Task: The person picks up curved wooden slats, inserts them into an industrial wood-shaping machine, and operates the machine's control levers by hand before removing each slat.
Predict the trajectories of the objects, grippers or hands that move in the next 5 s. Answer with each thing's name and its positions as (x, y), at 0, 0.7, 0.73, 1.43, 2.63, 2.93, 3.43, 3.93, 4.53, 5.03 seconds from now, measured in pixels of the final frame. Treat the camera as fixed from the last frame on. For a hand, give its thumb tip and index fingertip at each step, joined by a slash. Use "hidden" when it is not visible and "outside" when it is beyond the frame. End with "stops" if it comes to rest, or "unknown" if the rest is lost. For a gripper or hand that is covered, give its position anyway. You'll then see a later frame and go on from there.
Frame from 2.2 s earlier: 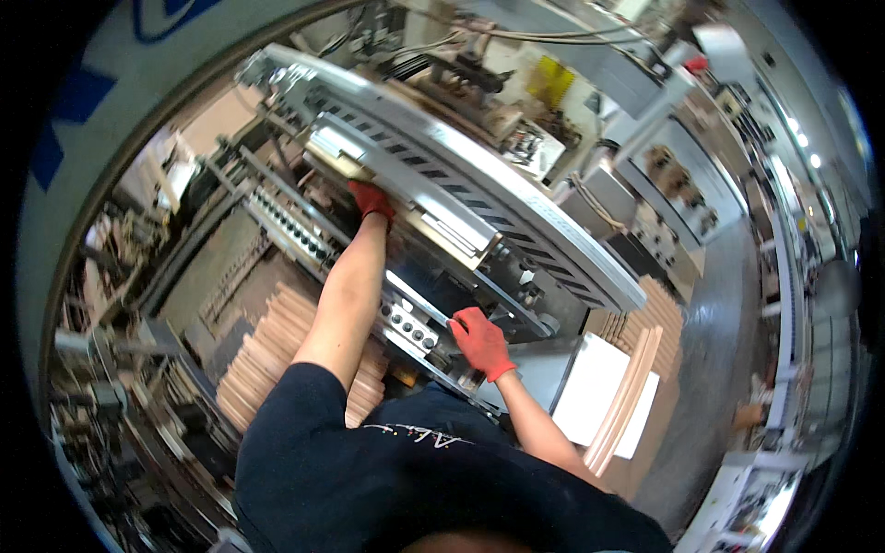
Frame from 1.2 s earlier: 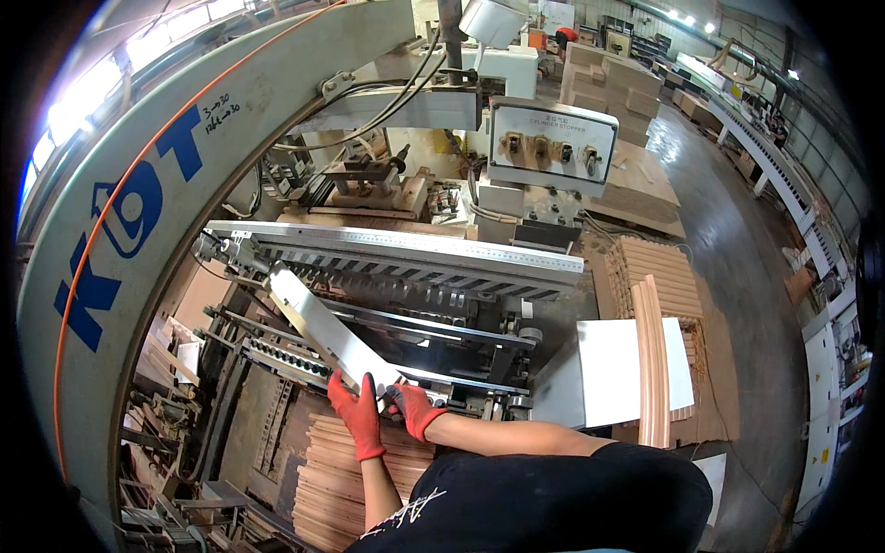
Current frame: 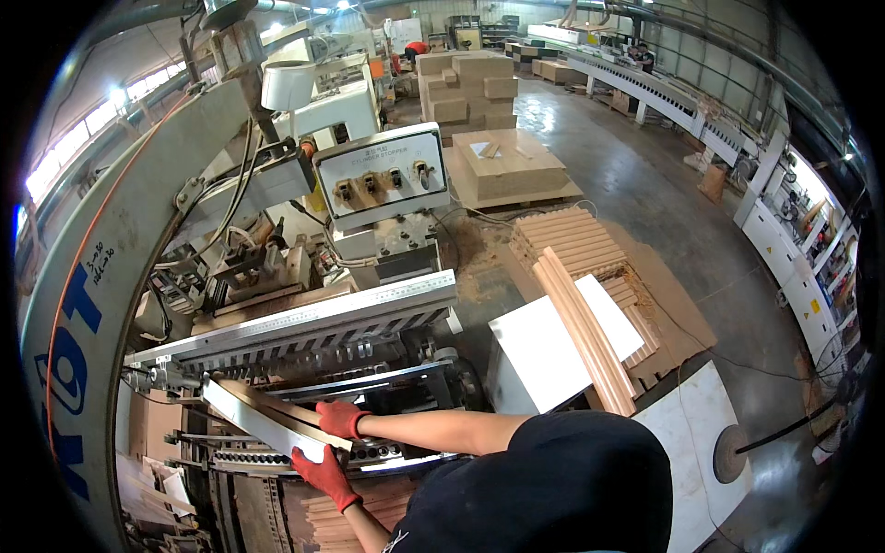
curved wooden slat: (283, 405) (344, 416) (341, 416) (290, 485) (294, 505) (351, 531) (389, 538) (388, 531) hidden hidden
left hand: (325, 450)/(295, 449) (322, 458)/(295, 457) (322, 459)/(296, 457) (348, 466)/(304, 443) (328, 490)/(325, 492) (380, 520)/(383, 524) (426, 522)/(428, 525) (438, 503)/(444, 506) (425, 517)/(427, 522) (413, 505)/(416, 511)
right hand: (320, 419)/(323, 416) (394, 437)/(388, 421) (396, 439)/(388, 423) (413, 425)/(395, 417) (395, 476)/(365, 464) (418, 456)/(393, 445) (423, 443)/(406, 432) (433, 443)/(420, 434) (473, 394)/(469, 380) (601, 362)/(622, 356)

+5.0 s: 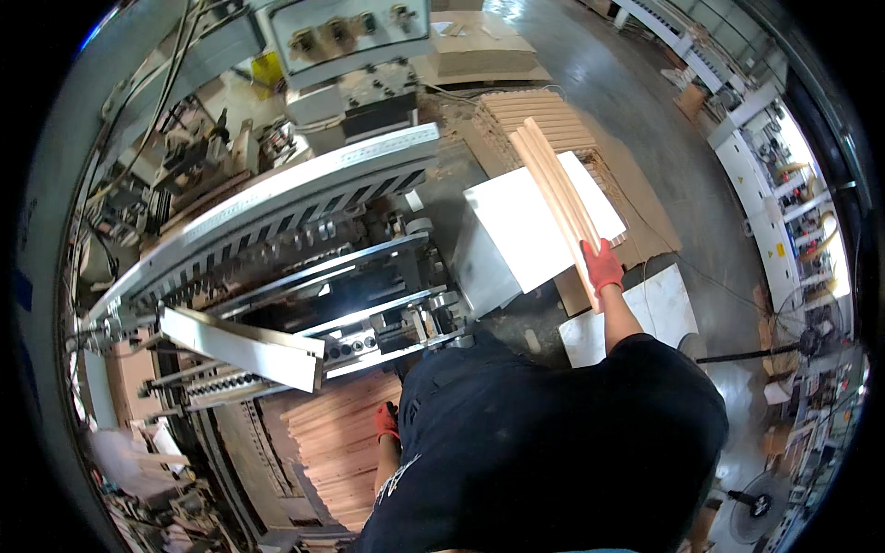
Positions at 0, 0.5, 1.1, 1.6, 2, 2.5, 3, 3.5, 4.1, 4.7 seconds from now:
curved wooden slat: (573, 196) (581, 200) (474, 53) (243, 399) (241, 300) (246, 373) (266, 422) (285, 381) (307, 377) (278, 317)
left hand: (392, 401)/(395, 408) (383, 400)/(384, 408) (393, 371)/(378, 329) (304, 352)/(280, 322) (261, 313)/(234, 282) (270, 323)/(264, 342) (191, 403)/(206, 453) (205, 422)/(177, 426) (203, 452)/(204, 426) (257, 330)/(228, 356)
right hand: (584, 244)/(604, 241) (589, 256)/(597, 254) (584, 203)/(599, 194) (422, 282)/(416, 262) (426, 300)/(427, 291) (430, 297)/(407, 280) (469, 249)/(460, 246) (488, 237)/(485, 222) (497, 239)/(492, 226) (403, 316)/(386, 297)

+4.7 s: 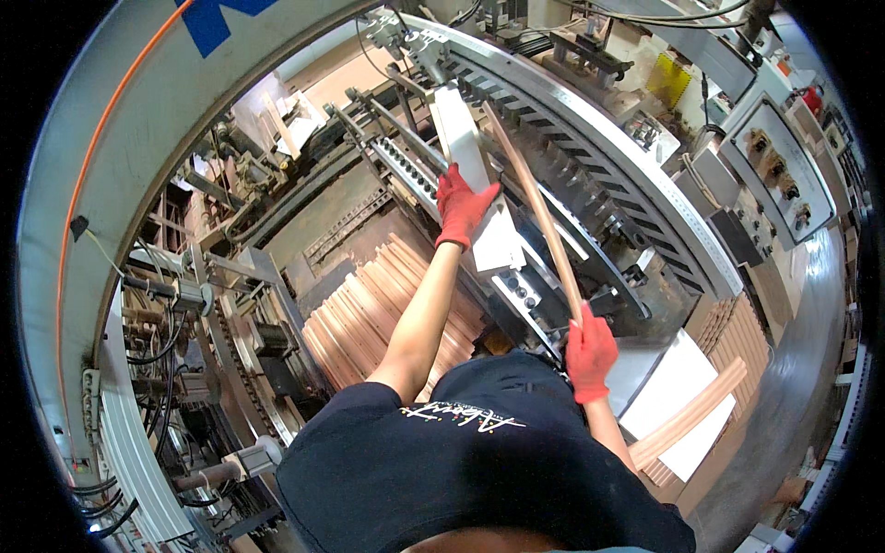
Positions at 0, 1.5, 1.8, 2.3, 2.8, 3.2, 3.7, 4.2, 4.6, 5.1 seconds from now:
white-topped wooden jig: (473, 173) (465, 167) (476, 168) (517, 159) (538, 155) (543, 160) (531, 161) (528, 157) (532, 158) (535, 154)
curved wooden slat: (541, 214) (487, 167) hidden hidden hidden hidden hidden hidden hidden hidden
left hand: (491, 188)/(449, 168) (494, 191)/(456, 165) (505, 185)/(468, 160) (492, 143)/(468, 135) (524, 132)/(490, 122) (532, 130)/(497, 123) (508, 135)/(477, 135) (480, 139)/(487, 137) (484, 142)/(496, 155) (496, 121)/(485, 138)
right hand: (574, 325)/(586, 304) (518, 225)/(522, 214) (517, 264)/(525, 260) (589, 215)/(595, 223) (603, 220)/(601, 217) (604, 222)/(602, 216) (598, 231)/(599, 230) (604, 229)/(602, 224) (592, 237)/(588, 238) (608, 283)/(608, 274)

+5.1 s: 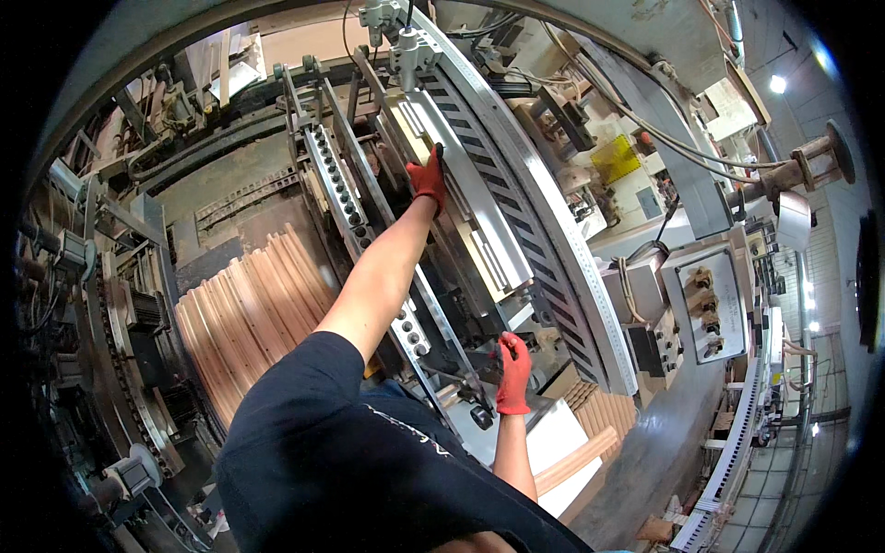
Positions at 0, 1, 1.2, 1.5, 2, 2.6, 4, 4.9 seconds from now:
white-topped wooden jig: (460, 191) (418, 187) (411, 180) (404, 175) (399, 171) (411, 178) (428, 188) (446, 200)
left hand: (436, 146)/(416, 157) (405, 154)/(418, 158) (404, 189)/(400, 168) (401, 187)/(395, 166) (399, 187)/(391, 167) (402, 191)/(393, 173) (417, 196)/(408, 182) (348, 264)/(353, 266)
right hand: (501, 343)/(503, 334) (447, 378)/(454, 376) (436, 368)/(441, 372) (438, 367)/(443, 373) (433, 364)/(439, 372) (442, 366)/(447, 374) (450, 373)/(452, 381) (480, 269)/(477, 279)

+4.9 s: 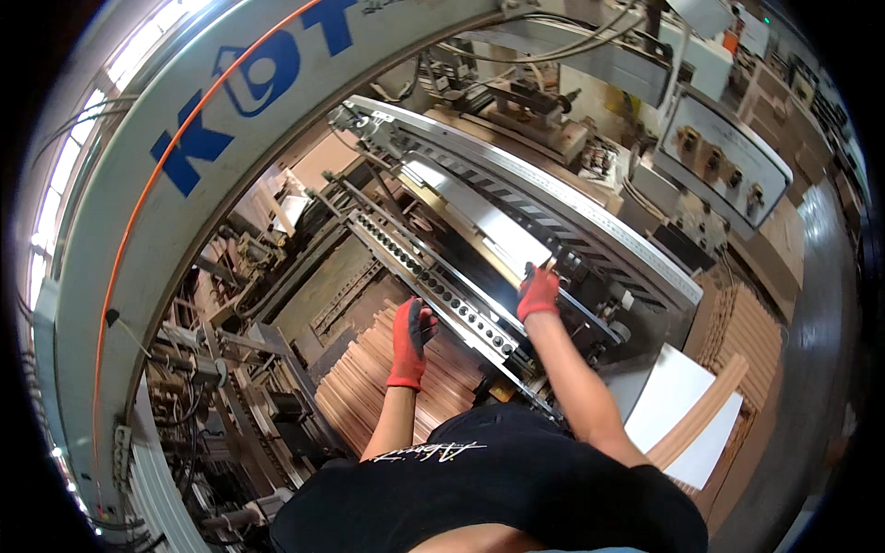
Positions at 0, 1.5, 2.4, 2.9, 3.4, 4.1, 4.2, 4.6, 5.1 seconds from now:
white-topped wooden jig: (477, 221) (429, 235) (435, 238) stops
curved wooden slat: hidden (492, 256) (484, 276) (455, 301) (476, 317) (498, 320) (499, 320) (491, 321) (487, 323)
left hand: (412, 302)/(419, 302) (459, 293)/(439, 270) (472, 299)/(468, 280) (424, 280)/(425, 265) (353, 269)/(335, 255) (368, 291)/(343, 260) (360, 282)/(340, 257) (349, 278)/(337, 265) (347, 278)/(353, 265)
right hand: (531, 261)/(534, 271) (506, 323)/(518, 308) (533, 368)/(540, 345) (536, 366)/(549, 350) (571, 362)/(583, 353) (594, 360)/(607, 350) stops

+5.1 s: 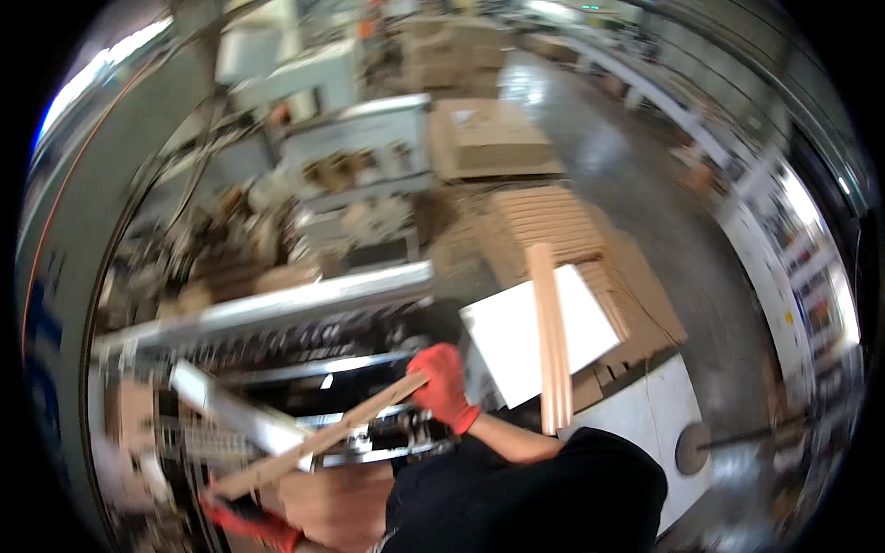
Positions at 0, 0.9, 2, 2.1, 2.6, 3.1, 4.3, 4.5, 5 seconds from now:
curved wooden slat: (321, 440) (311, 434) (320, 435) (320, 437) (320, 434) (244, 502) (362, 552) (357, 543) hidden
left hand: (213, 492)/(208, 478) (249, 479)/(208, 476) (222, 502)/(218, 482) (223, 503)/(218, 482) (223, 496)/(214, 479) (289, 475)/(286, 475) (413, 539)/(413, 544) (401, 532)/(401, 538) (401, 503)/(398, 504)
right hand: (418, 382)/(416, 371) (439, 352)/(450, 339) (446, 357)/(448, 345) (446, 359)/(446, 348) (441, 362)/(444, 352) (367, 473)/(346, 466) (402, 430)/(381, 426) (406, 434)/(386, 429) (346, 426)/(340, 413)

